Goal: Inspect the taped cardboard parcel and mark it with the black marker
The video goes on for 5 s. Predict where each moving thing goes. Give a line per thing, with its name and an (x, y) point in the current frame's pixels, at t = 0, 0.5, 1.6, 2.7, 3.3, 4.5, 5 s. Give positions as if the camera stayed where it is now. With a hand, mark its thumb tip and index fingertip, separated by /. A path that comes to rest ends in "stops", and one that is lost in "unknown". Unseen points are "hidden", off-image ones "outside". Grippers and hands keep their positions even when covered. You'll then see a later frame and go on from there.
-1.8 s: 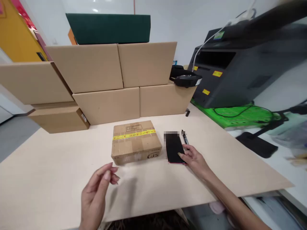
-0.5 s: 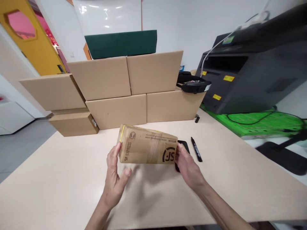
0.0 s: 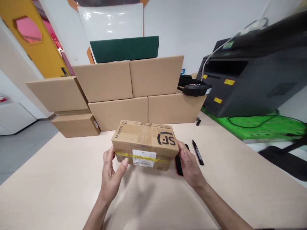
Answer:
cardboard parcel with yellow tape: (145, 145) (147, 143) (154, 139) (140, 140) (132, 138) (138, 159) (141, 158)
left hand: (125, 158)/(117, 142) (121, 146)/(120, 134) (130, 149)/(132, 143) (122, 152)/(132, 144) (127, 164)/(121, 145) (115, 155)/(123, 147) (139, 150)/(127, 130)

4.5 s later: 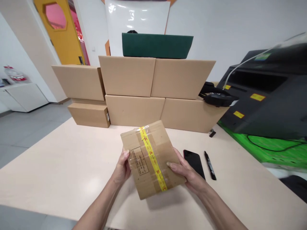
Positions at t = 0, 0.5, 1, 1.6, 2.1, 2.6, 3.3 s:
cardboard parcel with yellow tape: (152, 159) (155, 158) (156, 157) (159, 161) (159, 158) (159, 163) (166, 150)
left hand: (130, 151)/(136, 143) (153, 149)/(146, 128) (156, 160)/(158, 142) (165, 161)/(156, 129) (172, 185)/(163, 145) (163, 163)/(157, 132) (154, 152)/(140, 133)
right hand: (170, 162)/(165, 145) (170, 164)/(166, 147) (173, 166)/(168, 148) (174, 167)/(168, 149) (174, 165)/(169, 150) (174, 166)/(169, 150) (182, 161)/(175, 150)

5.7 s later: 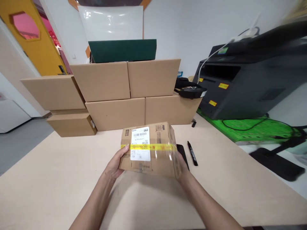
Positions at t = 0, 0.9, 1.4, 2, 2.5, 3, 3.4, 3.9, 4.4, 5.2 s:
cardboard parcel with yellow tape: (150, 149) (130, 146) (125, 157) (150, 147) (147, 146) (144, 156) (148, 156) (146, 158) (146, 163) (145, 161)
left hand: (131, 145)/(136, 144) (125, 148)/(131, 146) (115, 156)/(122, 155) (109, 143)/(127, 143) (129, 154)/(126, 137) (122, 153)/(126, 140) (120, 163)/(122, 137) (120, 169)/(118, 136) (143, 177)/(132, 143) (138, 178)/(119, 143)
right hand: (171, 141)/(160, 149) (144, 173)/(145, 150) (149, 153)/(160, 134) (163, 147)/(161, 144) (163, 156)/(164, 138) (164, 165)/(166, 137) (165, 166)/(172, 130) (164, 173)/(172, 135) (159, 179)/(149, 153) (157, 174)/(157, 142)

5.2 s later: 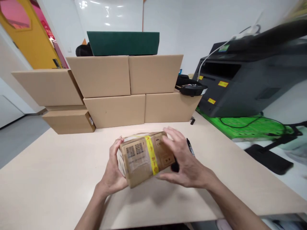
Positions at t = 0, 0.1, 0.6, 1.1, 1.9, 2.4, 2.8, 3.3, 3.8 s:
cardboard parcel with yellow tape: (147, 158) (143, 157) (142, 148) (141, 141) (144, 144) (145, 150) (145, 151) (145, 146) (149, 142)
black marker: (190, 148) (190, 148) (191, 147) (219, 136) (206, 165) (169, 172) (165, 171) (188, 144) (189, 144)
right hand: (159, 170)/(161, 139) (177, 154)/(181, 130) (196, 156)/(186, 154) (217, 133)/(221, 135) (185, 157)/(186, 157) (156, 161)/(149, 158) (154, 162)/(146, 161) (190, 147)/(180, 139) (182, 151)/(182, 143)

